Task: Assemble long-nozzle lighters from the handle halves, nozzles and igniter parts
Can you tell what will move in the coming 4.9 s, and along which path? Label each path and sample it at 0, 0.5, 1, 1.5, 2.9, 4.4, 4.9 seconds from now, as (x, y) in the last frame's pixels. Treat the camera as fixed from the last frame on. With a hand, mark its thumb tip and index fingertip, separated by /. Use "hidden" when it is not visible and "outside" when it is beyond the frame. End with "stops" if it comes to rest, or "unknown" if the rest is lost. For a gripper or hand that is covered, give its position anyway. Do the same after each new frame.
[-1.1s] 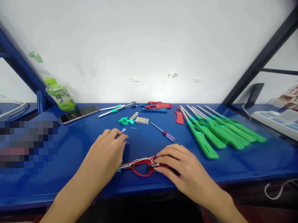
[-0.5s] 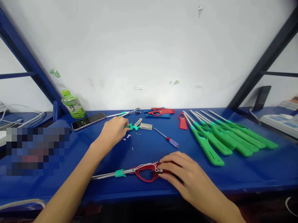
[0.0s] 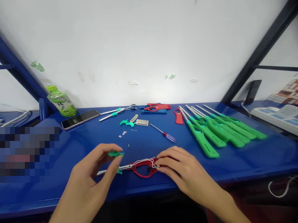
red lighter handle half with metal nozzle: (146, 164) (150, 165) (150, 167) (153, 168) (155, 169) stops
green plastic trigger: (116, 154) (144, 169) (143, 169) (147, 168) (149, 169) stops
left hand: (122, 155)/(121, 150) (134, 172)/(143, 168) (127, 172)/(140, 164) (136, 167)/(144, 164) (140, 168)/(144, 168) (131, 174)/(146, 166) (130, 174)/(143, 164)
right hand: (160, 166)/(154, 166) (161, 166)/(154, 166) (161, 167)/(155, 166) (161, 166)/(155, 167) (160, 168)/(156, 167) (163, 168)/(158, 171) (162, 174)/(159, 173)

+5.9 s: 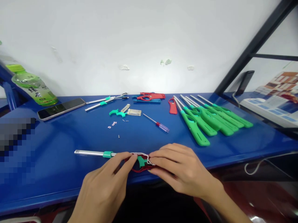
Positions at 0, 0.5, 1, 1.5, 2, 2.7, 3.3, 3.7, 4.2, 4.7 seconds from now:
left hand: (121, 167)/(136, 156) (119, 163)/(135, 155) (120, 161)/(135, 154) (128, 164)/(137, 156) (136, 169)/(141, 156) (124, 168)/(138, 158) (131, 166)/(140, 165) (119, 164)/(127, 151) (121, 165)/(127, 154) (124, 165)/(135, 159)
right hand: (151, 170)/(149, 164) (151, 169)/(149, 165) (151, 170)/(149, 165) (151, 170)/(150, 165) (150, 171)/(151, 165) (152, 168)/(150, 157) (150, 168)/(146, 155) (150, 168)/(146, 153) (150, 169)/(144, 155) (150, 171)/(142, 158)

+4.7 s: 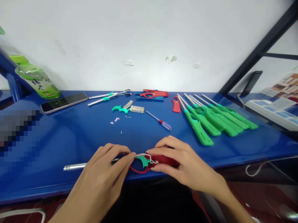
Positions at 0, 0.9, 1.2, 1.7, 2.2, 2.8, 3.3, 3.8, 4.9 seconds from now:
red lighter handle half with metal nozzle: (151, 160) (150, 163) (150, 162) (149, 163) (148, 157) (146, 155) stops
clear lighter fuel tank: (137, 111) (137, 111) (137, 111) (137, 111) (137, 111) (135, 110) (137, 111) (139, 111) (134, 122)
small white plastic valve lever: (112, 123) (112, 123) (112, 123) (112, 123) (112, 123) (112, 123) (111, 123) (112, 121) (118, 117)
left hand: (126, 160)/(137, 155) (128, 158)/(136, 158) (124, 160)/(135, 159) (124, 159)/(134, 159) (118, 159)/(132, 154) (108, 122)/(115, 122) (108, 122)/(112, 122) (109, 120)/(111, 126) (123, 115)/(119, 118)
right hand: (152, 168)/(144, 155) (153, 169)/(142, 156) (153, 169)/(143, 158) (153, 169)/(144, 159) (151, 162)/(142, 155) (140, 114)/(137, 111) (140, 114)/(138, 107) (146, 109)/(141, 111) (134, 120)/(132, 122)

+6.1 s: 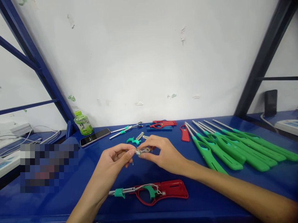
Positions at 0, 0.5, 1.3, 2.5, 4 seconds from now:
clear lighter fuel tank: (143, 151) (143, 150) (143, 152) (140, 155) (161, 181)
small white plastic valve lever: (136, 151) (137, 152) (136, 153) (136, 155) (160, 183)
left hand: (138, 149)/(137, 151) (141, 151)/(136, 157) (139, 150)/(134, 160) (141, 150)/(133, 165) (142, 190)/(152, 182)
right hand: (139, 156)/(137, 152) (141, 153)/(138, 149) (140, 156)/(137, 153) (142, 159)/(142, 158) (164, 182)/(161, 185)

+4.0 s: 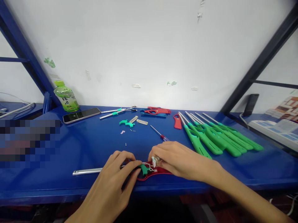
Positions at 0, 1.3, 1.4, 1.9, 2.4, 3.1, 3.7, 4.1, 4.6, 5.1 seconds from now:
red lighter handle half with metal nozzle: (150, 172) (149, 171) (149, 171) (151, 171) (143, 175) (153, 167) stops
clear lighter fuel tank: (156, 160) (155, 164) (155, 164) (157, 159) (158, 178) (163, 153) (162, 157) stops
small white plastic valve lever: (153, 162) (152, 165) (152, 165) (155, 160) (155, 182) (160, 155) (156, 158) stops
left hand: (135, 168)/(145, 161) (135, 167)/(144, 164) (135, 167)/(144, 162) (143, 156)/(147, 161) (140, 156)/(143, 161) (143, 158)/(149, 160) stops
right hand: (156, 162)/(153, 164) (157, 156)/(149, 160) (157, 156)/(149, 160) (154, 159)/(152, 161) (148, 173)/(148, 176) (166, 150)/(163, 156) (159, 154)/(158, 159) stops

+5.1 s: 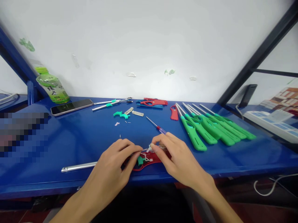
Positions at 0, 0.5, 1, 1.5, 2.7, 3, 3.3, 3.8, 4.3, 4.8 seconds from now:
clear lighter fuel tank: (157, 147) (157, 147) (157, 148) (155, 150) (155, 152) stops
small white plastic valve lever: (149, 149) (149, 149) (149, 149) (147, 151) (145, 153) stops
right hand: (153, 146)/(152, 149) (153, 146)/(152, 148) (153, 147)/(152, 149) (149, 153)/(150, 153) (151, 155)/(151, 154) (150, 155)/(150, 154) (151, 155)/(149, 153) (151, 155)/(149, 153) (151, 156)/(149, 153) (149, 159)/(149, 155)

